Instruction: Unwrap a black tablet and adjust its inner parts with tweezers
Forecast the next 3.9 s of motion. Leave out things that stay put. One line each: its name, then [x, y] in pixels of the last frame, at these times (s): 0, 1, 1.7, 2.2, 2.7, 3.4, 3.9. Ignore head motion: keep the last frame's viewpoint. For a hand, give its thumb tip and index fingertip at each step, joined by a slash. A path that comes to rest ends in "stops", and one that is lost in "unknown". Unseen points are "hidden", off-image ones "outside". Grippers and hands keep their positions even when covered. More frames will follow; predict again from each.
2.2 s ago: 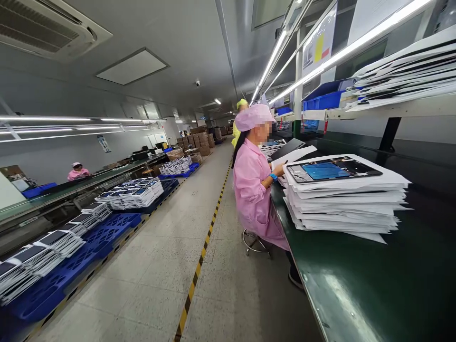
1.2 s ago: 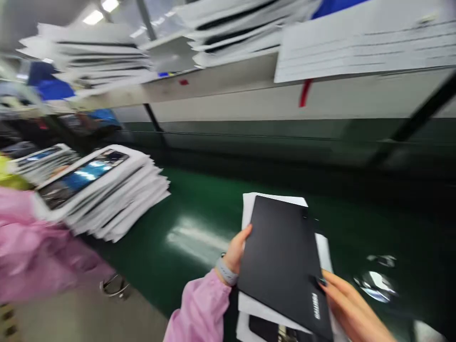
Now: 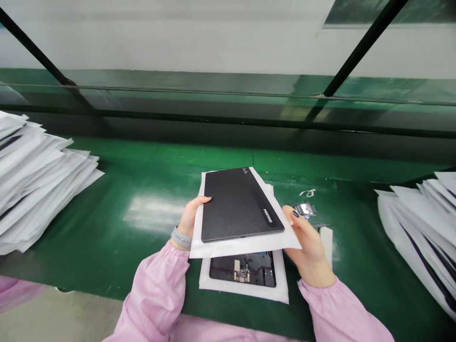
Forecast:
black tablet shell: [238, 204] [250, 226] [254, 227] [244, 248] [235, 231] [242, 246] [242, 241]
white foam wrapping sheet: [241, 217] [222, 222] [230, 205] [242, 215] [235, 203] [252, 239] [251, 236]
left hand: [211, 200]/[222, 199] [229, 239]/[236, 215] [234, 261]/[234, 229] [202, 244]/[205, 228] [210, 245]/[208, 238] [209, 235]/[209, 217] [213, 234]/[209, 211]
right hand: [289, 211]/[292, 226] [262, 232]/[254, 213] [268, 232]/[259, 207] [265, 241]/[263, 230] [259, 238]/[258, 222] [293, 252]/[273, 224] [296, 250]/[275, 243]

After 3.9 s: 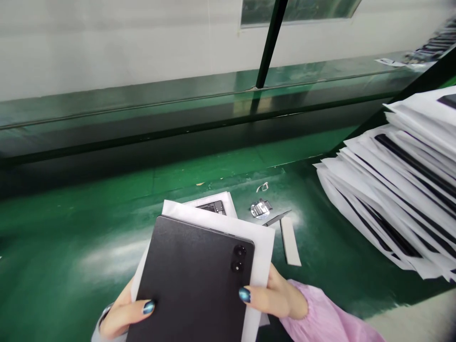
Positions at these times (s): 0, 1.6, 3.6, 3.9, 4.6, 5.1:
black tablet shell: [192, 290] [196, 281] [193, 282] [178, 263] [180, 238] [178, 254]
white foam wrapping sheet: [204, 276] [204, 271] [200, 272] [183, 262] [176, 258] [170, 265]
left hand: [155, 299]/[163, 253] [159, 290]/[154, 254] [162, 280]/[161, 258] [155, 254]/[147, 252] [155, 253]/[169, 240] [136, 248]/[171, 235]
right hand: [240, 288]/[226, 279] [247, 238]/[232, 226] [241, 230]/[233, 227] [229, 237]/[228, 243] [218, 245]/[215, 215] [220, 273]/[187, 285]

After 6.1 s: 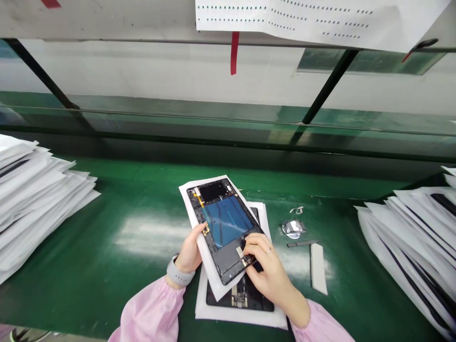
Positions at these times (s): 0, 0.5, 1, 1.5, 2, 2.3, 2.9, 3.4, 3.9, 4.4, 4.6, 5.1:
black tablet shell: [225, 227] [223, 227] [222, 226] [221, 224] [230, 235] [229, 233] [235, 240] [237, 241] [236, 245] [241, 244] [242, 244] [248, 241]
white foam wrapping sheet: [220, 234] [219, 234] [217, 233] [217, 230] [226, 240] [228, 238] [237, 245] [240, 245] [238, 251] [242, 243] [243, 241] [247, 240]
left hand: [210, 223]/[214, 223] [208, 223]/[212, 225] [206, 223]/[210, 223] [201, 221]/[205, 221] [200, 224]/[207, 219] [199, 220]/[212, 218] [208, 221]/[220, 220] [210, 222]/[221, 220] [209, 219]/[222, 219] [211, 224]/[223, 228] [211, 226]/[223, 231] [216, 229]/[224, 227]
right hand: [252, 258]/[244, 258] [252, 258]/[242, 260] [249, 257]/[237, 259] [263, 249]/[255, 241] [264, 238]/[260, 241] [264, 237]/[261, 222] [263, 238]/[255, 230] [264, 238]/[256, 229] [265, 240]/[257, 229] [262, 240]/[256, 230] [263, 240]/[257, 230] [269, 236]/[264, 230]

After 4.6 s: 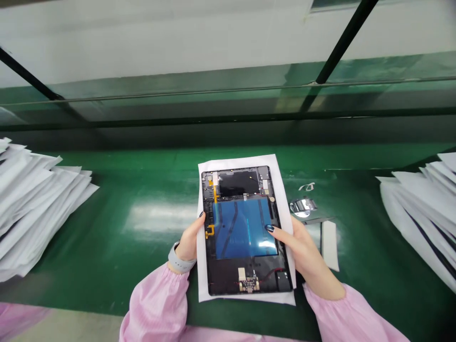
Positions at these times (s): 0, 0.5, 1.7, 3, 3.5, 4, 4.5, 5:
black tablet shell: [244, 230] [250, 227] [250, 230] [258, 204] [252, 196] [248, 191] [245, 190] [246, 194]
white foam wrapping sheet: [244, 227] [249, 226] [251, 219] [217, 188] [209, 186] [203, 185] [201, 183] [198, 181]
black tweezers: [313, 221] [313, 221] [313, 221] hidden [340, 230] [287, 270] [238, 253] [239, 250]
left hand: [208, 214]/[222, 217] [213, 217]/[223, 213] [211, 212]/[215, 204] [215, 235]/[225, 218] [214, 234]/[226, 218] [216, 234]/[223, 231] [217, 232]/[225, 234] [211, 245]/[210, 236]
right hand: [267, 225]/[260, 213] [273, 220]/[269, 213] [276, 229]/[271, 221] [318, 238]/[309, 233] [345, 242]/[342, 233] [309, 272]/[294, 266] [252, 275]/[229, 264] [249, 273]/[227, 264]

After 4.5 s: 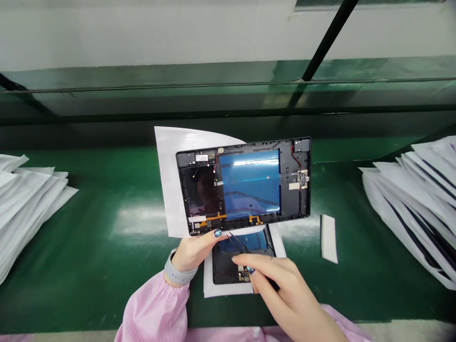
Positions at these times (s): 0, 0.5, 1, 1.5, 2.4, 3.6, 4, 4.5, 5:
black tablet shell: [246, 185] [243, 189] [239, 188] [235, 188] [228, 188] [252, 243] [248, 256] [242, 242] [242, 235]
white foam wrapping sheet: [199, 181] [194, 178] [187, 174] [185, 174] [183, 177] [225, 218] [234, 228] [233, 225] [237, 224]
black tweezers: [242, 250] [243, 247] [241, 245] [238, 242] [238, 242] [313, 216] stops
left hand: [220, 231]/[227, 231] [211, 244]/[209, 235] [207, 247]/[208, 235] [211, 246]/[213, 236] [208, 245]/[208, 233] [198, 205]/[209, 201] [195, 203]/[210, 200] [192, 205]/[213, 200] [201, 206]/[222, 204]
right hand: [256, 270]/[232, 262] [254, 269]/[231, 262] [252, 267]/[232, 266] [254, 273]/[238, 269] [252, 272]/[240, 270] [311, 227]/[311, 213] [278, 213]/[276, 223] [263, 217]/[274, 238] [266, 215]/[274, 237]

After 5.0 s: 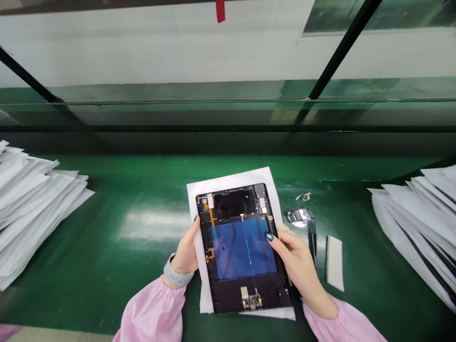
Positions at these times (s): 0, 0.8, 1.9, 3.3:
white foam wrapping sheet: [237, 237] [241, 246] [243, 248] [246, 248]
left hand: [203, 217]/[223, 216] [209, 218]/[228, 215] [208, 216]/[226, 215] [213, 218]/[211, 202]
right hand: [265, 231]/[274, 255] [272, 229]/[266, 228] stops

